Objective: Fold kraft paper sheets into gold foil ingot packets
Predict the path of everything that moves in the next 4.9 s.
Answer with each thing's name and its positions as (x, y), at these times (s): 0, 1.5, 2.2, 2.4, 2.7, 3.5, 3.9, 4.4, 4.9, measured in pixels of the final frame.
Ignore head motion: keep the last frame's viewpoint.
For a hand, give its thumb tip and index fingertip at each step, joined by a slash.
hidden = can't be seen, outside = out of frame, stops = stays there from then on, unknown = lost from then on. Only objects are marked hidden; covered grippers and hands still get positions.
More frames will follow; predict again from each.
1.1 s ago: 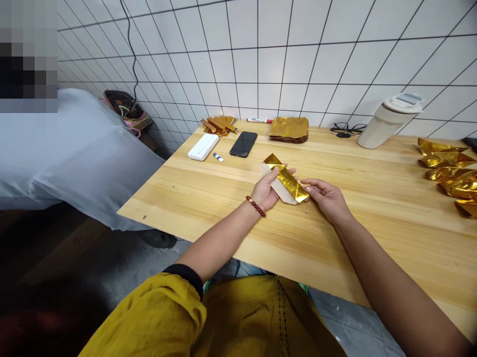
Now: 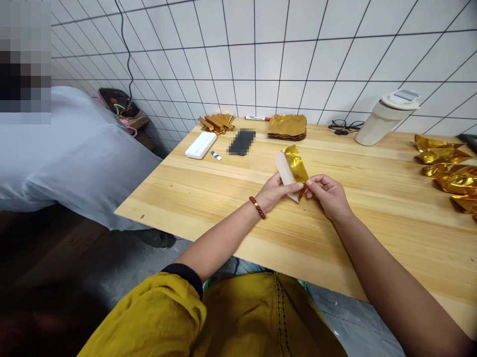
gold foil kraft paper sheet: (293, 171) (282, 178) (289, 175) (292, 177) (290, 178) (282, 183) (283, 183) (287, 177) (290, 171)
left hand: (302, 183)/(299, 175) (268, 163)/(270, 161) (284, 167)/(286, 167) (284, 169)/(286, 165) (281, 172)/(282, 165) (270, 166)/(273, 168) (275, 170)/(276, 162) (283, 169)/(286, 168) (280, 165)/(279, 163)
right hand: (306, 182)/(307, 184) (292, 198)/(300, 168) (299, 188)/(302, 177) (297, 189)/(303, 174) (298, 187)/(299, 182) (296, 190)/(290, 181) (297, 187)/(292, 183) (299, 183)/(302, 173) (306, 179)/(306, 174)

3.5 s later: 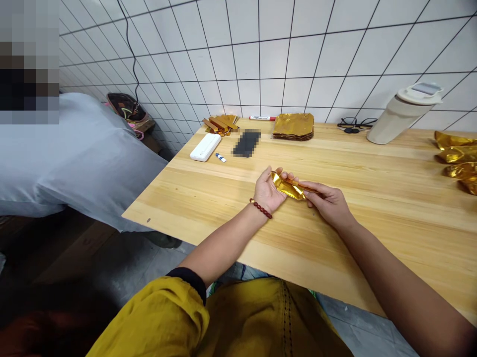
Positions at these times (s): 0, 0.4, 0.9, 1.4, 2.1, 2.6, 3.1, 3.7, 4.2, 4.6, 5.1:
gold foil kraft paper sheet: (289, 185) (290, 185) (294, 180) (298, 173) (295, 183) (303, 182) (297, 181) (303, 188) (304, 192) (301, 194) (302, 196)
left hand: (276, 168)/(280, 170) (281, 172)/(283, 163) (291, 171)/(293, 170) (288, 167)/(286, 165) (291, 173)/(284, 168) (292, 184)/(283, 158) (313, 209)/(310, 191) (309, 215)/(300, 193) (297, 218)/(299, 200) (303, 219)/(303, 203) (303, 220)/(301, 204)
right hand: (305, 193)/(298, 184) (306, 190)/(300, 185) (308, 186)/(311, 175) (315, 182)/(315, 176) (311, 189)/(312, 170) (321, 178)/(324, 173) (314, 187)/(309, 176) (314, 206)/(316, 190) (293, 219)/(294, 196) (311, 210)/(316, 192) (315, 217)/(318, 201)

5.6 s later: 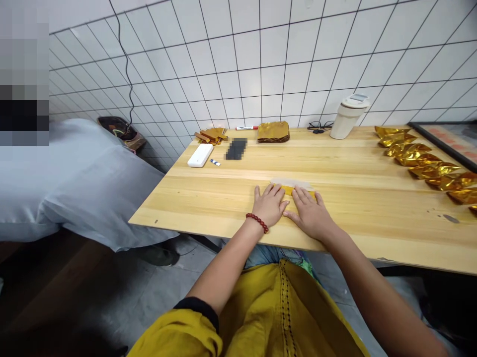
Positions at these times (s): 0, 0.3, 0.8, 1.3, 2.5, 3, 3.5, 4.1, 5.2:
gold foil kraft paper sheet: (291, 186) (292, 188) (291, 189) (289, 189) (284, 163) (285, 162) (284, 163) stops
left hand: (288, 202)/(287, 193) (288, 201)/(287, 193) (284, 206)/(278, 190) (239, 191)/(273, 192) (301, 177)/(289, 166) (294, 174)/(284, 165) (294, 174)/(281, 165) (288, 172)/(278, 165) (276, 170)/(270, 163)
right hand: (288, 209)/(294, 192) (297, 215)/(303, 195) (297, 215)/(302, 196) (297, 214)/(302, 195) (300, 172)/(295, 167) (292, 174)/(290, 164) (295, 171)/(295, 164) (295, 174)/(294, 165) (297, 175)/(295, 173)

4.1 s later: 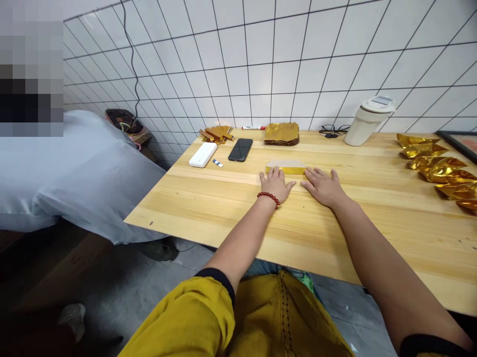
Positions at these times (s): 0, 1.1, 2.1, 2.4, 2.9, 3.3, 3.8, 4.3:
gold foil kraft paper sheet: (286, 168) (289, 171) (290, 171) (289, 170) (289, 171) (290, 171) (293, 172) (299, 170)
left hand: (295, 179)/(284, 170) (282, 175)/(276, 167) (290, 181)/(288, 177) (290, 180)/(288, 177) (290, 180)/(288, 178) (290, 181)/(289, 179) (290, 182)/(292, 182) (305, 193)/(309, 185)
right hand: (302, 181)/(302, 171) (305, 183)/(303, 181) (308, 179)/(304, 180) (307, 174)/(305, 177) (305, 184)/(303, 175) (307, 181)/(302, 179) (307, 179)/(310, 169) (309, 180)/(308, 173)

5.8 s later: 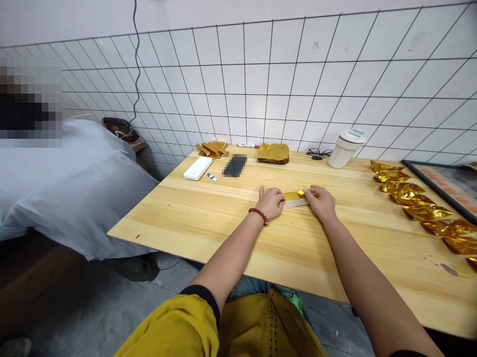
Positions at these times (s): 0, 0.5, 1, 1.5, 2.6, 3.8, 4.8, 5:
gold foil kraft paper sheet: (295, 198) (291, 199) (291, 199) (286, 193) (289, 192) (291, 190) stops
left hand: (284, 202)/(286, 203) (282, 200)/(283, 198) (281, 201)/(284, 192) (282, 187)/(280, 188) (282, 190)/(277, 186) (276, 196)/(281, 190) (278, 201)/(282, 189) (281, 196)/(283, 189)
right hand: (305, 190)/(305, 194) (301, 197)/(302, 196) (301, 194)/(302, 195) (297, 197)/(297, 195) (300, 194)/(302, 193) (302, 201)/(297, 194) (301, 198)/(300, 192) (303, 196)/(302, 192)

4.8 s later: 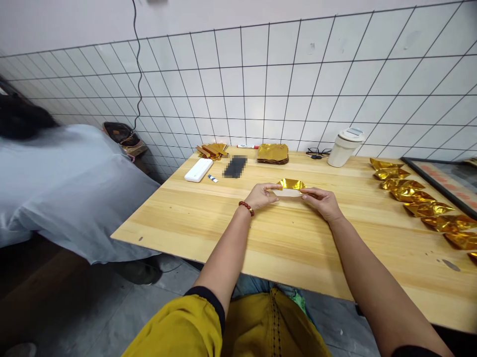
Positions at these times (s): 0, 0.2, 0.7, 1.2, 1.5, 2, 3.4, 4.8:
left hand: (279, 201)/(283, 188) (281, 195)/(283, 188) (283, 188)/(283, 185) (282, 187)/(278, 175) (279, 189)/(283, 189) (281, 188)/(282, 185) (281, 183)/(277, 181) (284, 184)/(281, 180)

